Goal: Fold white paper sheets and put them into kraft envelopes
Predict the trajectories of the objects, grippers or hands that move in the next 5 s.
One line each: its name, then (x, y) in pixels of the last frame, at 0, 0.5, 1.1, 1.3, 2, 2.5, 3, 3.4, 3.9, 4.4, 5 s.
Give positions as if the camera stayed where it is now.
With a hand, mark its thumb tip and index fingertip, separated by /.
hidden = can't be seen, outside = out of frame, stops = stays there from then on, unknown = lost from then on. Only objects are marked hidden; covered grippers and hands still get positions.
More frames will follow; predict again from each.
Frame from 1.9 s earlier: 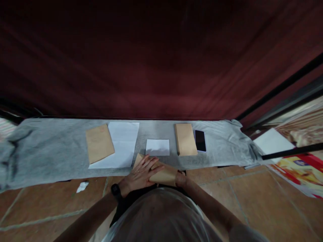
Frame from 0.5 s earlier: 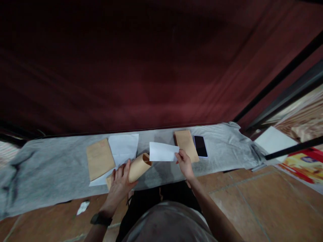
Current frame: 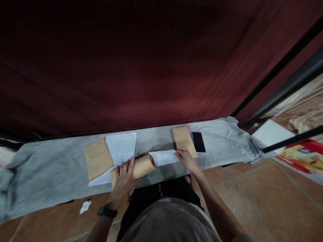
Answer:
kraft envelope: (134, 171) (136, 168) (144, 166) (150, 163) (154, 159) (154, 144) (155, 149) stops
folded white paper: (165, 157) (167, 157) (163, 156) (164, 152) (169, 150) hidden hidden hidden hidden hidden hidden
left hand: (137, 175)/(133, 158) (141, 173)/(136, 156) (148, 173)/(143, 154) (152, 172)/(148, 152) (156, 168)/(154, 150) (157, 158)/(156, 157) (155, 164)/(154, 163) (154, 152)/(153, 146) (162, 146)/(162, 138) (162, 167)/(164, 158) (162, 177)/(163, 165)
right hand: (176, 154)/(174, 157) (178, 153)/(176, 157) (172, 153)/(172, 157) (166, 158)/(165, 160) (170, 156)/(169, 150) (166, 154)/(168, 153) (169, 159)/(167, 154) (164, 165)/(160, 161) (164, 166)/(159, 162) (167, 163)/(162, 160) (150, 151)/(146, 146)

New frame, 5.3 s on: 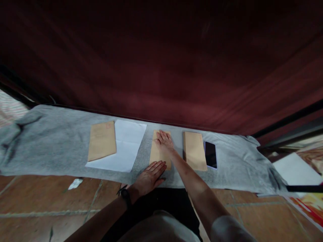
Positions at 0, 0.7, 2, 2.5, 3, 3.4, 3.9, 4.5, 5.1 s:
left hand: (163, 180)/(168, 168) (158, 172)/(161, 166) (169, 153)/(170, 145) (168, 143)/(169, 135) (158, 173)/(161, 162) (154, 165)/(155, 157) unknown
right hand: (157, 141)/(155, 134) (165, 172)/(163, 163) (164, 174)/(162, 166) (163, 174)/(161, 165) (163, 174)/(161, 165) (163, 172)/(161, 165) (162, 170)/(160, 162) (166, 167)/(160, 161) (161, 173)/(160, 164)

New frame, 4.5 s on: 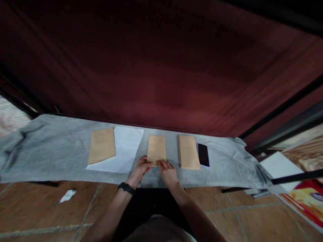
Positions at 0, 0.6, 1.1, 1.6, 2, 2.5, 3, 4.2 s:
kraft envelope: (156, 149) (157, 150) (157, 150) (157, 150) (157, 149) (163, 151) (161, 150) (159, 151)
left hand: (154, 162)/(149, 161) (165, 155)/(165, 148) (163, 150)/(164, 144) (150, 166)/(150, 156) (157, 162)/(152, 153) (160, 164)/(156, 157) (154, 161)/(153, 152) (167, 149)/(169, 142)
right hand: (162, 168)/(157, 163) (158, 174)/(157, 166) (155, 175)/(155, 165) (155, 175)/(157, 164) (160, 170)/(160, 161) (162, 164)/(160, 164) (160, 167)/(157, 169) (161, 176)/(160, 166)

